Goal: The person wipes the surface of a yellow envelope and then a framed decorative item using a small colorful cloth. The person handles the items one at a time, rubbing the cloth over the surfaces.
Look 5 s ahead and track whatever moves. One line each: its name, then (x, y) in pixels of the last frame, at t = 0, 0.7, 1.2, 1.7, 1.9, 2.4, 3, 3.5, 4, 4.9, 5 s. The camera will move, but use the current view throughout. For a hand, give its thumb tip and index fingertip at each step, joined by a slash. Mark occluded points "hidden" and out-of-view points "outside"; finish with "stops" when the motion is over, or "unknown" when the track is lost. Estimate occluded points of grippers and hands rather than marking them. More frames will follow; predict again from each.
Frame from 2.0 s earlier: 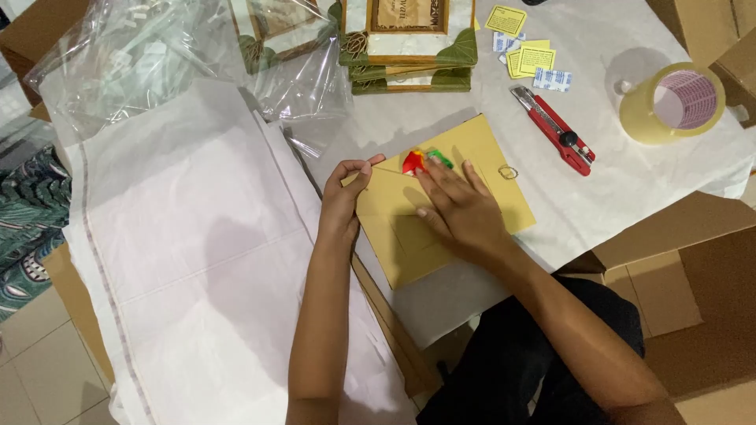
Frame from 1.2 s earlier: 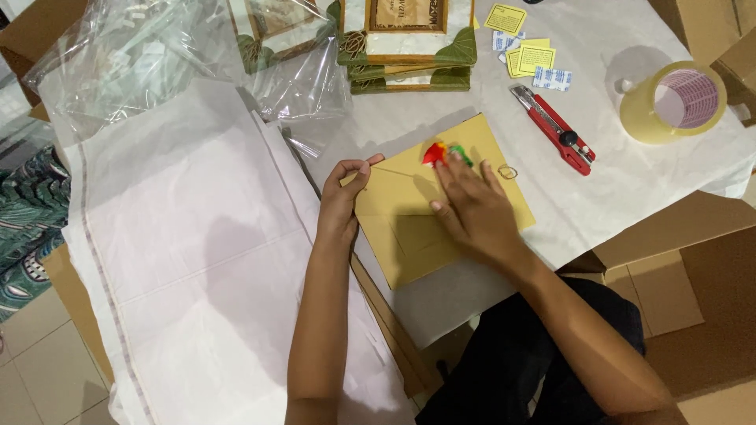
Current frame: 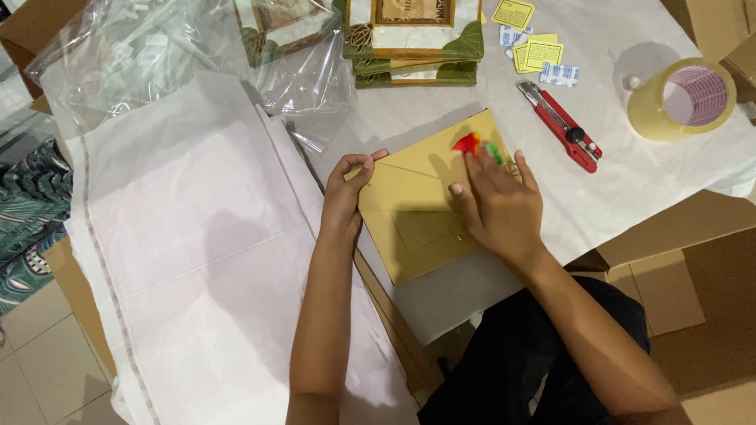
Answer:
small colorful cloth: (476, 146) (412, 179) (486, 157) (444, 183) (416, 186) (459, 178) (455, 190) (425, 197) (495, 193) (402, 202) (413, 202)
right hand: (451, 187)/(465, 153) (413, 221)/(407, 194) (483, 169)/(486, 171) (440, 203)/(444, 200) (418, 225)/(411, 199) (472, 202)/(459, 190) (460, 196)/(452, 194) (442, 205)/(430, 201) (508, 199)/(504, 198) (426, 212)/(406, 207) (421, 213)/(412, 207)

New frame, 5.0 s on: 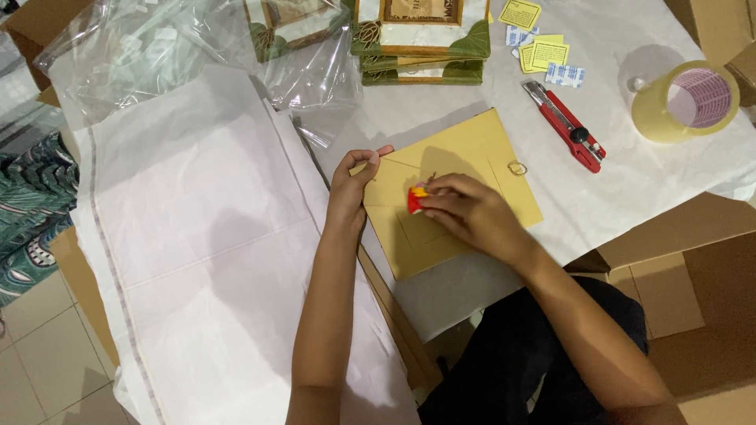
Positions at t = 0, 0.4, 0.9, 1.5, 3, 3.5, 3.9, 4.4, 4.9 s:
small colorful cloth: (418, 198) (487, 195) (484, 208) (395, 211) (522, 193) (469, 225) (449, 199) (403, 239) (464, 202)
right hand: (426, 210)/(417, 204) (493, 205)/(492, 198) (495, 219)/(485, 210) (418, 229)/(398, 218) (533, 208)/(531, 200) (471, 242)/(472, 235) (446, 209)/(445, 198) (406, 250)/(396, 249) (464, 219)/(460, 216)

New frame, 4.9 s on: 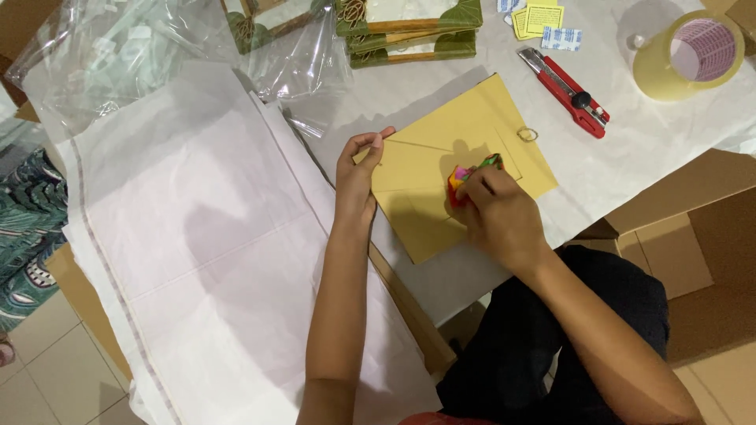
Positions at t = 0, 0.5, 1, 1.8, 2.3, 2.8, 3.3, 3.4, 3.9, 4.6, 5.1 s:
small colorful cloth: (465, 182) (402, 172) (428, 191) (394, 191) (437, 164) (436, 176) (391, 159) (392, 159) (434, 166) (395, 153) (455, 167)
left hand: (377, 136)/(378, 138) (388, 140)/(392, 136) (377, 140)/(390, 137) (380, 146)/(393, 137) (420, 157)/(383, 122) (425, 171)/(428, 154) (378, 160)/(381, 145) (376, 158)/(382, 144) (434, 166)/(436, 146) (376, 152)/(395, 137) (452, 171)/(459, 153)
right hand: (467, 199)/(462, 196) (407, 226)/(388, 199) (423, 232)/(423, 221) (401, 228)/(387, 201) (447, 180)/(447, 151) (473, 162)/(480, 136) (503, 160)/(511, 129) stops

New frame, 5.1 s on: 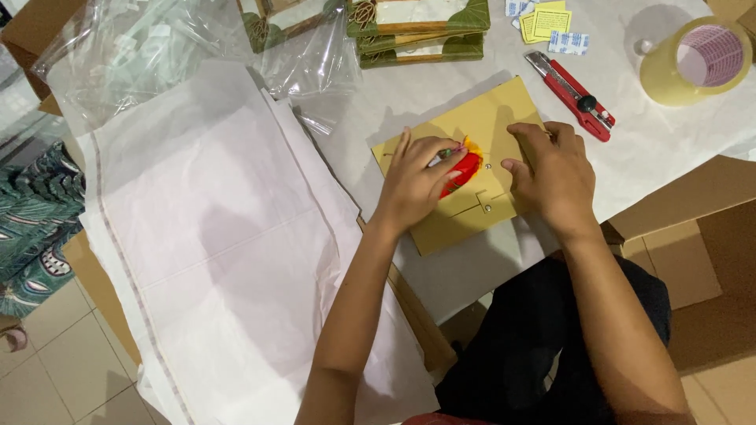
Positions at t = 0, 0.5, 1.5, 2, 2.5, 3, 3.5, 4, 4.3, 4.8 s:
small colorful cloth: (459, 166) (405, 166) (415, 175) (389, 167) (466, 172) (415, 157) (448, 165) (450, 166) (406, 153) (389, 163)
left hand: (457, 170)/(464, 153) (396, 165)/(406, 161) (420, 174)/(418, 166) (388, 167)/(389, 161) (462, 177)/(468, 168) (403, 160)/(418, 153) (437, 169)/(457, 160) (446, 173)/(461, 162) (396, 155)/(407, 150) (384, 162)/(377, 158)

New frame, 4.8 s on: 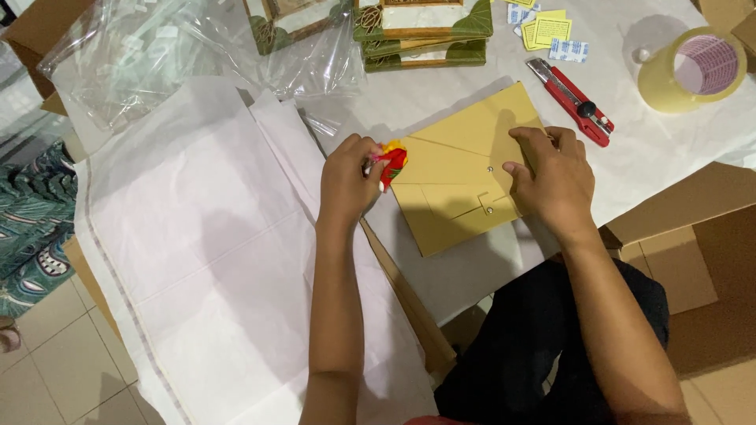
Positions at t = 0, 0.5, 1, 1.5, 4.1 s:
small colorful cloth: (391, 163) (403, 187) (391, 171) (446, 180) (440, 208)
left hand: (386, 162)/(379, 157) (403, 189)/(400, 183) (388, 170)/(387, 161) (446, 180)/(445, 174) (447, 378)/(449, 399)
right hand: (508, 164)/(518, 134) (508, 163)/(517, 133) (508, 165)/(517, 135) (508, 163)/(515, 135) (461, 232)/(450, 207)

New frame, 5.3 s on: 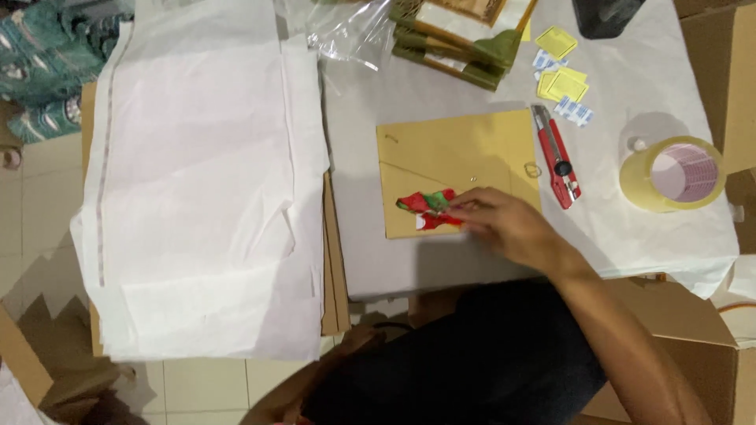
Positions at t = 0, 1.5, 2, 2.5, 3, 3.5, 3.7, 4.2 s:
small colorful cloth: (429, 209) (434, 197) (429, 197) (432, 195) (406, 198) (390, 202) (387, 203) (415, 209)
left hand: (383, 336)/(377, 349) (407, 287)/(413, 292) (389, 304)/(391, 316) (387, 323)/(419, 326) (384, 152)/(378, 125) (387, 144)/(389, 125) stops
right hand: (468, 226)/(447, 211) (453, 212)/(452, 204) (456, 208)/(442, 200) (458, 206)/(446, 202) (404, 218)/(414, 203) (388, 238)/(379, 206) (384, 236)/(379, 208) (436, 245)/(421, 221)

